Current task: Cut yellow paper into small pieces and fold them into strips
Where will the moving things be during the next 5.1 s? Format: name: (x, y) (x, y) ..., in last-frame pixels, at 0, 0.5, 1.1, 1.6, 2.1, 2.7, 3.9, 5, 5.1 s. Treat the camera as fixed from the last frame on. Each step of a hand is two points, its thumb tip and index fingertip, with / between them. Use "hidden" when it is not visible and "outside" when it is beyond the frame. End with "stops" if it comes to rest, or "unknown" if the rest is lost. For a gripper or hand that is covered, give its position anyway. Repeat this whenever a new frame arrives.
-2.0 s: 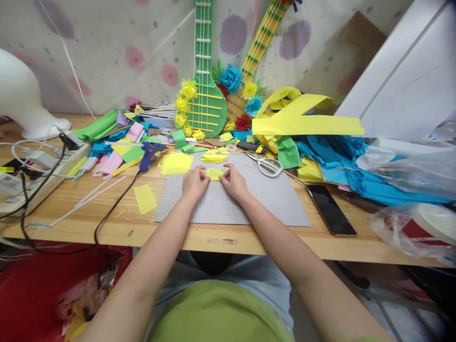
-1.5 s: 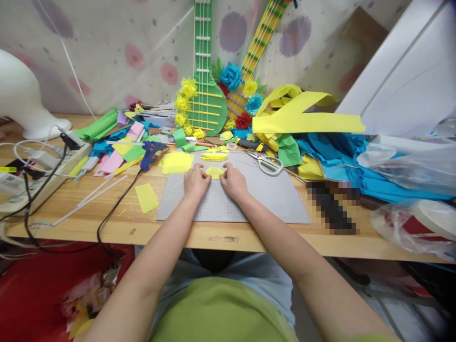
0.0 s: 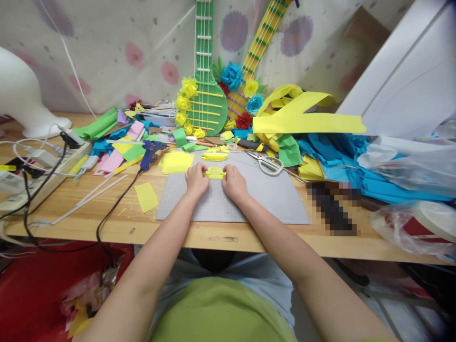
right hand: (227, 176)/(223, 172) (232, 175)/(231, 169) (222, 176)/(216, 166) (229, 174)/(223, 167) (227, 177)/(222, 169) (225, 174)/(226, 165) (223, 173)/(223, 166) (227, 173)/(222, 172) (226, 172)/(223, 170)

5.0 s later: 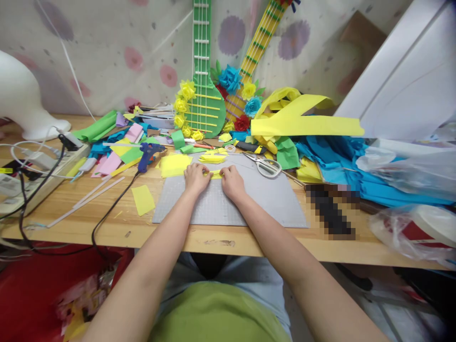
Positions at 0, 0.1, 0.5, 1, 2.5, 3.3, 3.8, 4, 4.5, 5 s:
left hand: (211, 173)/(208, 172) (211, 174)/(208, 173) (214, 173)/(211, 171) (210, 179)/(214, 175) (219, 186)/(217, 181) (223, 178)/(218, 173) (223, 178)/(219, 177) (223, 181)/(219, 178) (225, 177)/(220, 176) (222, 175)/(215, 171)
right hand: (224, 175)/(220, 174) (223, 175)/(220, 172) (218, 175)/(219, 170) (226, 176)/(221, 175) (222, 185)/(218, 173) (224, 169)/(227, 162) (222, 171)/(227, 165) stops

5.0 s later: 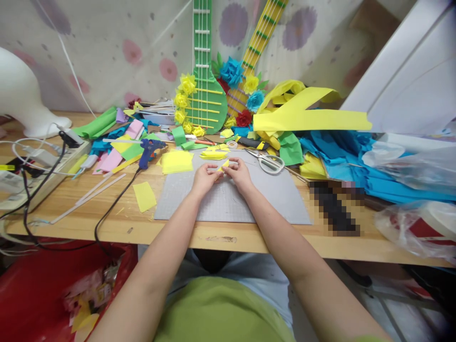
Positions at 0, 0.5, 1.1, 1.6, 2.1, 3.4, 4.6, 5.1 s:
folded yellow paper piece: (224, 167) (226, 167) (226, 171) (224, 173) (225, 171) (224, 170) (215, 155) (223, 154)
left hand: (224, 172)/(217, 168) (225, 172)/(217, 166) (227, 175)/(219, 169) (225, 173)/(221, 170) (226, 170)/(220, 177) (227, 176)/(220, 173) (214, 150)/(209, 145) (218, 153)/(215, 146)
right hand: (222, 167)/(229, 161) (220, 168)/(227, 159) (236, 158)/(239, 156) (222, 167)/(228, 162) (226, 164)/(231, 159) (228, 163)/(233, 160) (241, 160)/(243, 160) (224, 151)/(232, 150)

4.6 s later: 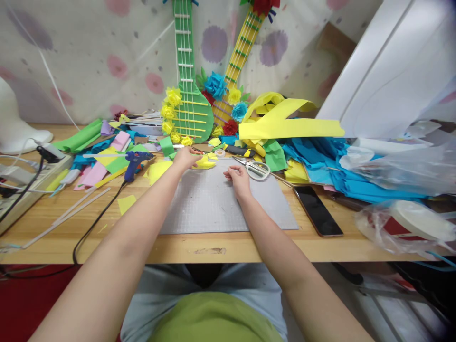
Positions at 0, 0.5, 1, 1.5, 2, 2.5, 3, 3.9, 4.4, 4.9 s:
folded yellow paper piece: (203, 164) (211, 164) (217, 169) (218, 171) (210, 181) stops
folded yellow paper strip: hidden hidden (208, 163) (198, 152) (205, 179) (205, 179) hidden hidden hidden hidden
left hand: (202, 160)/(197, 155) (205, 163)/(203, 156) (205, 166)/(207, 158) (203, 157)/(203, 156) (206, 174)/(208, 173) (205, 174)/(207, 172) (207, 176)/(209, 172) (209, 175)/(208, 172) (208, 176)/(207, 172) (213, 179)/(213, 181)
right hand: (228, 168)/(230, 169) (211, 161)/(219, 159) (218, 167)/(225, 166) (218, 170)/(220, 168) (210, 180)/(214, 172) (210, 179)/(214, 173) (210, 179)/(213, 173) (210, 176)/(215, 171) (209, 172)/(215, 169) (212, 170)/(217, 165)

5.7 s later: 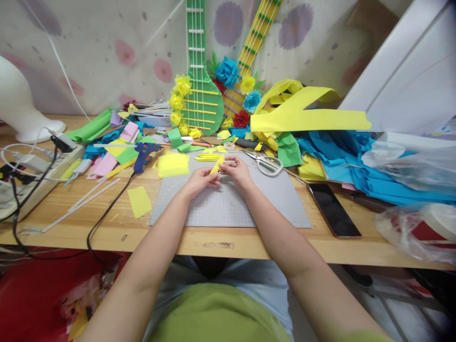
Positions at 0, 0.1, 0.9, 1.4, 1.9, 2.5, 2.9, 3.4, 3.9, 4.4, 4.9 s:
folded yellow paper piece: (217, 167) (216, 166) (218, 165) (218, 164) (221, 163) (221, 165) (222, 166) (226, 161) (228, 160) (232, 157) (232, 157)
pair of folded yellow paper strips: (207, 157) (207, 157) (207, 157) (207, 157) (207, 157) (207, 157) (207, 157) (207, 157) (207, 157) (219, 154) (212, 155)
left hand: (221, 173)/(220, 174) (220, 172)/(219, 174) (219, 172)/(218, 176) (218, 168)/(217, 174) (220, 169)/(218, 175) (215, 172)/(217, 176) (218, 171)/(221, 176) (210, 166)/(210, 173) (221, 165)/(213, 160) (219, 158)/(216, 151) (206, 159)/(209, 153)
right hand: (218, 165)/(225, 160) (218, 164)/(224, 161) (216, 165)/(221, 169) (217, 165)/(221, 167) (214, 164)/(215, 170) (236, 153)/(235, 155) (223, 162)/(231, 161) (232, 157)/(241, 159) (238, 155)/(246, 156) (248, 156)/(254, 154) (242, 161)/(244, 157)

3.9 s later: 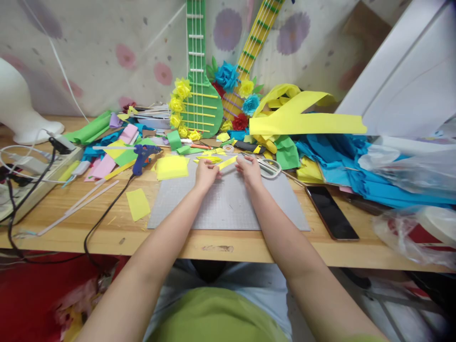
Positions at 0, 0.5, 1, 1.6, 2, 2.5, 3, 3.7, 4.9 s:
pair of folded yellow paper strips: (213, 160) (219, 157) (212, 158) (218, 162) (218, 169) (213, 174) (212, 176) (212, 176) (214, 173)
left hand: (220, 168)/(213, 162) (218, 161)/(216, 153) (205, 162)/(208, 155) (209, 169)/(207, 167) (211, 172)/(208, 170) (214, 167)/(216, 169) (215, 168)/(215, 170) (219, 173)/(216, 168) (211, 168)/(214, 181)
right hand: (237, 158)/(245, 159) (247, 159)/(253, 157) (241, 164)/(243, 160) (215, 169)/(220, 164) (220, 172)/(220, 167) (214, 174)/(215, 176) (216, 173)/(218, 174) (217, 167)/(221, 170) (216, 174)/(217, 173)

